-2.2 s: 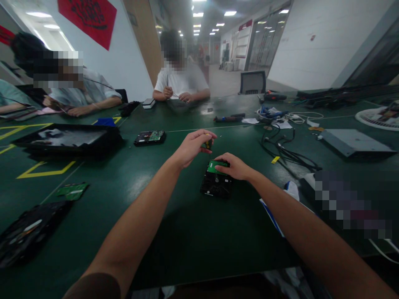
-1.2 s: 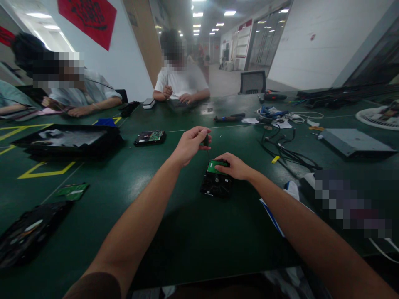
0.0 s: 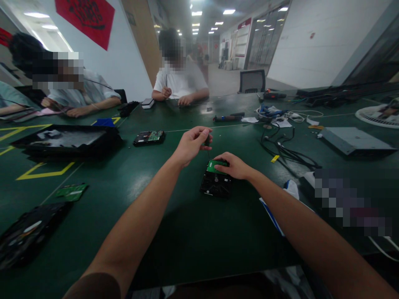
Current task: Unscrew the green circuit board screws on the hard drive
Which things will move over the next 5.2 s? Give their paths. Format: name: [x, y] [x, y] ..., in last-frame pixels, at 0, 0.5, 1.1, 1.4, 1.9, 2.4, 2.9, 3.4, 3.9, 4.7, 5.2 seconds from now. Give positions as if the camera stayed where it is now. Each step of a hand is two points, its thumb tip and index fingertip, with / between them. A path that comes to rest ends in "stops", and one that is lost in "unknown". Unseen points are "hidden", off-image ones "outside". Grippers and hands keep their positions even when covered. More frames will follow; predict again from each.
left hand: [209, 130]/[213, 132] [207, 129]/[213, 129] [206, 130]/[208, 128] [211, 139]/[211, 132] [212, 143]/[217, 129] [210, 142]/[216, 128] [211, 142]/[216, 128] [209, 142]/[216, 128] [211, 143]/[216, 128] [215, 142]/[216, 129] [211, 135]/[217, 132]

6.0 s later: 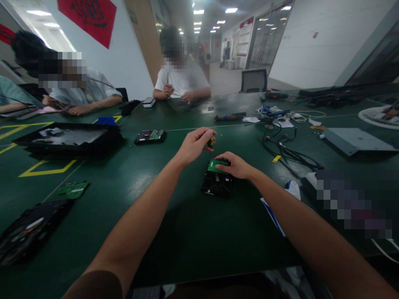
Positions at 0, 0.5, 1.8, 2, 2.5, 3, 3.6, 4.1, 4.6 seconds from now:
left hand: [214, 131]/[217, 135] [218, 135]/[218, 134] [219, 137]/[218, 138] [218, 137]/[217, 135] [219, 136]/[218, 138] [220, 135]/[218, 138] [216, 132]/[217, 134] [218, 131]/[218, 137] [208, 130]/[212, 135]

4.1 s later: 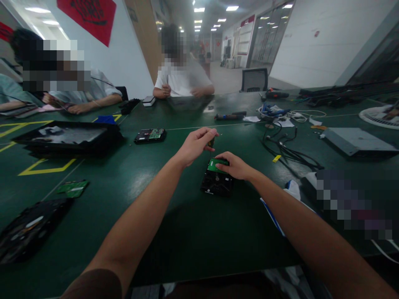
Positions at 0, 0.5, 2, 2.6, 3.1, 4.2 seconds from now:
left hand: [218, 130]/[218, 136] [208, 130]/[212, 134] [209, 132]/[212, 135] [211, 132]/[214, 136] [213, 133]/[214, 137] [210, 131]/[214, 134]

